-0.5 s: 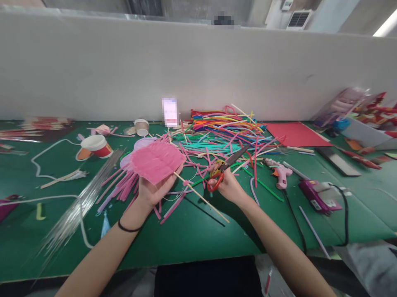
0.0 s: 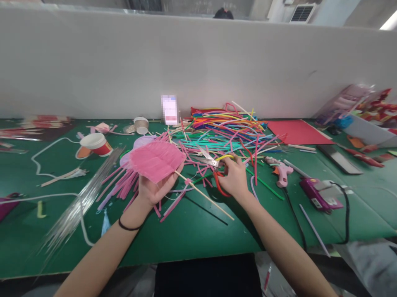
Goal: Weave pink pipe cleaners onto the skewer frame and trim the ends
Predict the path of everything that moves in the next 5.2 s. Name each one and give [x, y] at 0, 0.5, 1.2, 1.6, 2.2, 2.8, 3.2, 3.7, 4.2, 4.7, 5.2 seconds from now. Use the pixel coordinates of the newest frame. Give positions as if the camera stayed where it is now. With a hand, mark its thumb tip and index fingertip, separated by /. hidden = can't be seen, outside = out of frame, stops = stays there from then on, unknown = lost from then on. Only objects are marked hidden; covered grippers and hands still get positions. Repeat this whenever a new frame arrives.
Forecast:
pink woven fan on a wooden skewer: [159, 162] [158, 165] [154, 164] [157, 163] [158, 161] [160, 163] [167, 162] [171, 165] [177, 164] stops
scissors with red and yellow handles: [219, 167] [210, 174] [208, 171] [210, 169] [210, 169] [216, 164] [223, 161] stops
left hand: [142, 164]/[162, 148] [146, 163]/[160, 149] [141, 163]/[164, 149] [143, 166]/[161, 148] [143, 159]/[164, 151] [148, 159]/[164, 150] [153, 160]/[167, 150] [160, 161]/[174, 152] [156, 158]/[169, 151] [158, 157]/[171, 151] [160, 157]/[173, 152]
right hand: [217, 172]/[218, 165] [209, 178]/[211, 171] [202, 175]/[211, 169] [208, 174]/[212, 167] [211, 176]/[213, 168] [214, 167]/[222, 167] [204, 159]/[202, 165] [197, 163]/[197, 168] [200, 164]/[200, 171] [202, 165]/[200, 171] [202, 166]/[203, 172]

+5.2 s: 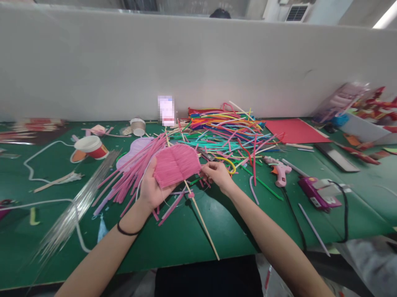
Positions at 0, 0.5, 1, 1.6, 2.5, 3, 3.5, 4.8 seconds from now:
pink woven fan on a wooden skewer: [177, 167] [187, 170] [188, 173] [193, 175] [212, 155] [211, 154] [210, 155] [200, 166]
pink pipe cleaner: hidden hidden hidden hidden hidden [146, 157] [169, 160] [186, 168]
left hand: [158, 159]/[171, 153] [169, 163]/[174, 157] [172, 164]/[177, 163] [177, 166]/[182, 167] [154, 160]/[152, 158] [148, 158]/[150, 159] [160, 165]/[164, 159] [173, 170]/[174, 170]
right hand: [200, 167]/[202, 173] [204, 161]/[206, 171] [206, 160]/[211, 171] [208, 159]/[207, 168] [232, 146]/[228, 153] [230, 147]/[227, 152] [230, 147]/[226, 152] [199, 176]/[195, 170]

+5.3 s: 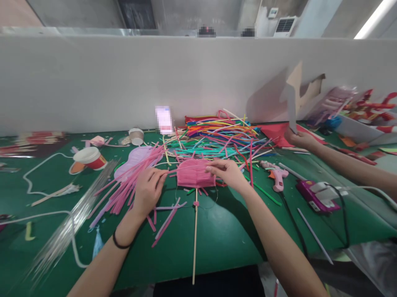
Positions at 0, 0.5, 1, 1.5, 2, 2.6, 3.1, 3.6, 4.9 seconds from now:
pink pipe cleaner: [189, 171] [204, 181] [208, 187] [234, 183] [229, 186] [236, 189] [224, 190] [216, 189] [207, 186]
left hand: [166, 178]/[169, 174] [180, 186]/[182, 184] [183, 188]/[186, 188] [185, 191]/[186, 191] [187, 191]/[189, 189] [189, 192]/[191, 189] [190, 190]/[190, 190] [178, 184]/[180, 185] [172, 179]/[171, 177]
right hand: [206, 170]/[204, 171] [213, 183]/[210, 178] [199, 191]/[196, 189] [224, 184]/[220, 185] [213, 189]/[212, 188] [217, 188]/[216, 191] [207, 191]/[208, 192] [206, 191]/[204, 190] [201, 188]/[199, 189]

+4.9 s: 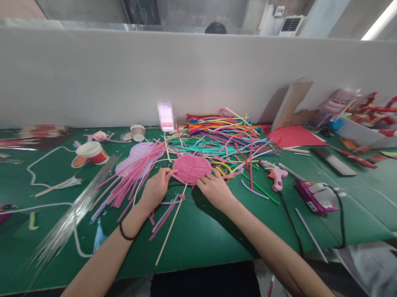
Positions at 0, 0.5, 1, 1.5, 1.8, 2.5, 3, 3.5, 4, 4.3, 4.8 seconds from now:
pink pipe cleaner: [206, 183] [203, 182] [204, 183] [205, 184] [204, 184] [205, 187] [207, 184] [201, 161] [204, 171] stops
left hand: [172, 175]/[171, 173] [170, 175]/[170, 174] [175, 179]/[173, 167] [177, 184]/[181, 183] [178, 184]/[181, 182] [182, 182]/[181, 184] [182, 184]/[187, 182] [185, 185]/[188, 184] [186, 184]/[188, 183] [188, 186]/[191, 185] [186, 183]/[187, 184]
right hand: [200, 185]/[199, 186] [201, 185]/[196, 183] [197, 184]/[197, 184] [195, 185]/[196, 185] [196, 185]/[194, 184] [194, 187]/[193, 186] [195, 187]/[191, 185] [195, 179]/[194, 173] [196, 182]/[197, 181] [198, 180]/[196, 179] [194, 183]/[196, 183]

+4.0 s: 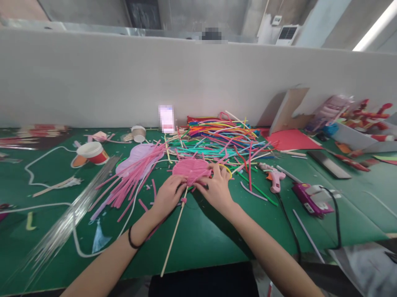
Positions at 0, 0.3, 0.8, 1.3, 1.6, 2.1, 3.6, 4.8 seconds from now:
pink pipe cleaner: [205, 172] [203, 174] [204, 173] [190, 164] [181, 163] [175, 167] [163, 179] [167, 183]
left hand: [187, 185]/[189, 184] [189, 187]/[192, 186] [187, 184]/[188, 186] [187, 184]/[191, 185] [188, 184]/[189, 184] [190, 184]/[189, 181] [178, 177]/[172, 171] [172, 178]/[169, 169]

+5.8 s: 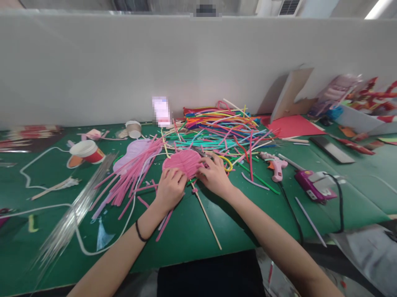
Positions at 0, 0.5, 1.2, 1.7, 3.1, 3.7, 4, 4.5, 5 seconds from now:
left hand: [186, 180]/[189, 181] [189, 180]/[190, 180] [188, 178]/[187, 178] [187, 179]/[187, 178] [189, 180]/[188, 181] [190, 181]/[190, 181] [190, 180]/[189, 182] [191, 181]/[192, 180] [190, 183]/[198, 177]
right hand: [198, 174]/[196, 172] [207, 164]/[203, 165] [198, 169]/[202, 170] [198, 169]/[201, 168] [205, 168]/[205, 171] [206, 164]/[211, 166] [205, 165]/[208, 166] [203, 165]/[210, 166] [204, 167]/[207, 162]

